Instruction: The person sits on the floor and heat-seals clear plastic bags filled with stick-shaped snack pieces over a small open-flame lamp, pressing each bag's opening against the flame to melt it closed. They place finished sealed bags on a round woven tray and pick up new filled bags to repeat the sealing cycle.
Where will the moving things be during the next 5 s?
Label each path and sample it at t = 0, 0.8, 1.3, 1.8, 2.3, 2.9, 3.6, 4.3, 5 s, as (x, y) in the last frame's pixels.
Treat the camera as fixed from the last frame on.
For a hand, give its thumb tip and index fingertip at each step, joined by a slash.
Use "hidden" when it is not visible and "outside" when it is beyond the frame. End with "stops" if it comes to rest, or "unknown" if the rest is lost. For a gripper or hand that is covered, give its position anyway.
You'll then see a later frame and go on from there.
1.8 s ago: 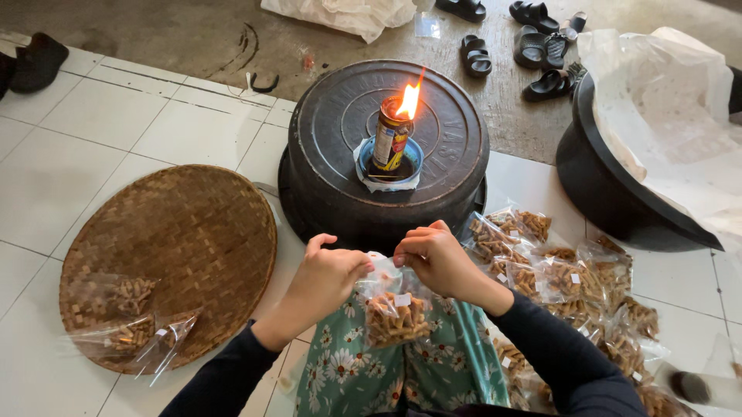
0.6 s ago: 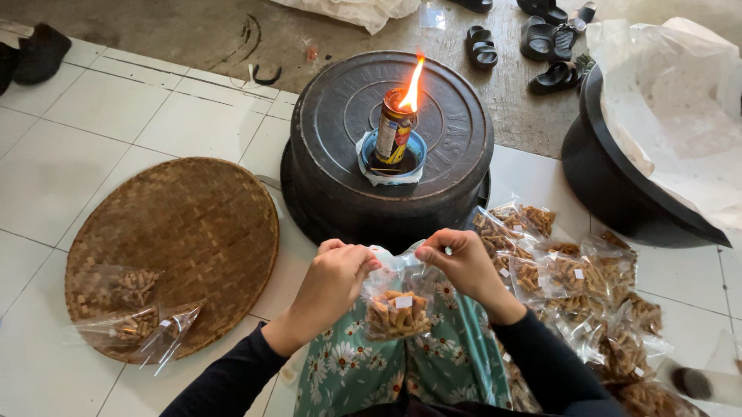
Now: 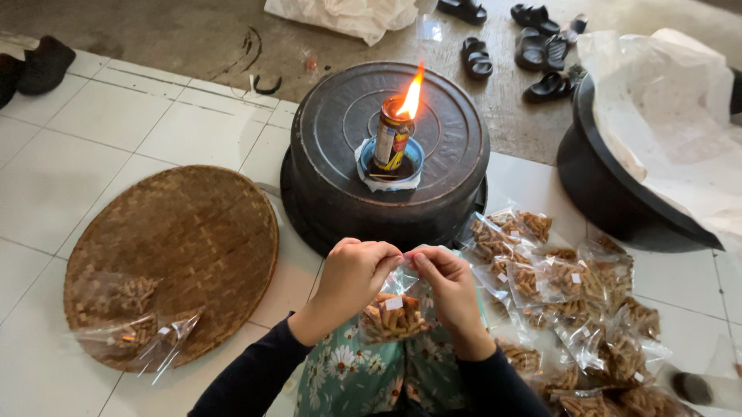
clear plastic bag of snack sticks: (393, 306) (418, 184) (414, 182) (411, 181) (414, 181) (415, 178) (419, 173) (419, 176) (413, 181)
left hand: (401, 259)/(398, 255) (407, 147)/(403, 150) (400, 149)/(399, 153) (392, 148)/(390, 148) (393, 148)/(388, 151) (392, 150)/(385, 152) (391, 146)/(383, 145) (389, 148)/(385, 149) (381, 156)/(381, 158)
right hand: (418, 258)/(408, 257) (424, 144)/(418, 147) (420, 144)/(416, 147) (417, 140)/(413, 143) (421, 136)/(418, 141) (422, 135)/(419, 140) (429, 132)/(425, 137) (432, 133)/(427, 134) (417, 135)/(416, 139)

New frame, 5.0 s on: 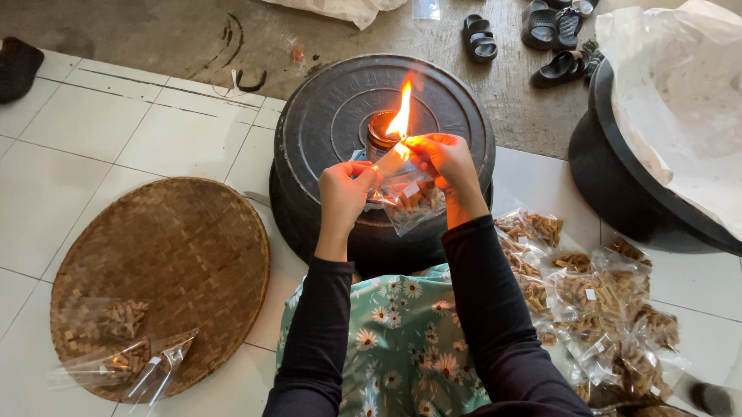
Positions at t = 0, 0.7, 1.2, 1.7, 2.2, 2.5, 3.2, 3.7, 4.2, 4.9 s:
clear plastic bag of snack sticks: (409, 192) (416, 184) (418, 181) (418, 181) (413, 185) (414, 183) (421, 176) (423, 173) (426, 172) (433, 170)
left hand: (372, 167)/(372, 169) (379, 159)/(380, 162) (379, 158)/(382, 160) (379, 163)/(380, 167) (371, 166)/(373, 171) (372, 165)/(373, 168) (378, 159)/(381, 158) (380, 154)/(382, 155) (386, 152)/(385, 155) (391, 151)/(391, 154)
right hand: (412, 140)/(411, 143) (428, 132)/(425, 132) (432, 130)/(429, 131) (431, 130)/(428, 130) (423, 133)/(420, 134) (426, 130)/(424, 131) (435, 124)/(434, 125) (439, 122)/(437, 124) (444, 121)/(444, 122) (454, 119)/(452, 120)

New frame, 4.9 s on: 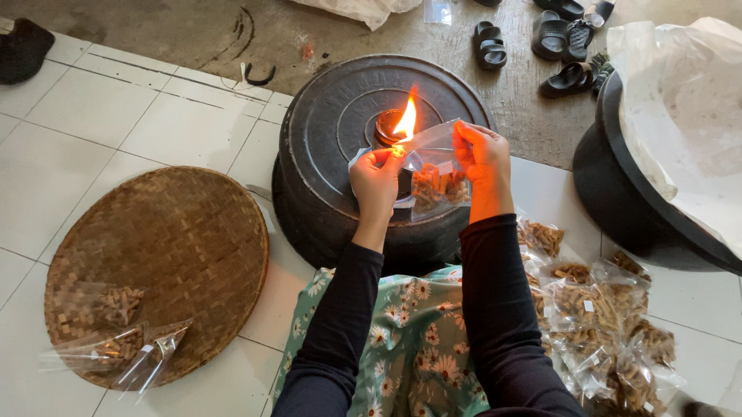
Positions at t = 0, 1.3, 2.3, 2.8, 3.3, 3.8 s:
clear plastic bag of snack sticks: (438, 173) (451, 171) (453, 170) (453, 169) (452, 169) (443, 168)
left hand: (398, 151)/(398, 155) (416, 145)/(411, 151) (417, 149)/(414, 156) (418, 148)/(415, 154) (416, 149)/(414, 153) (404, 152)/(403, 154)
right hand: (462, 123)/(460, 124) (482, 122)/(481, 121) (481, 121)/(481, 121) (482, 120)/(481, 119) (481, 120)/(480, 119) (468, 118)/(467, 119)

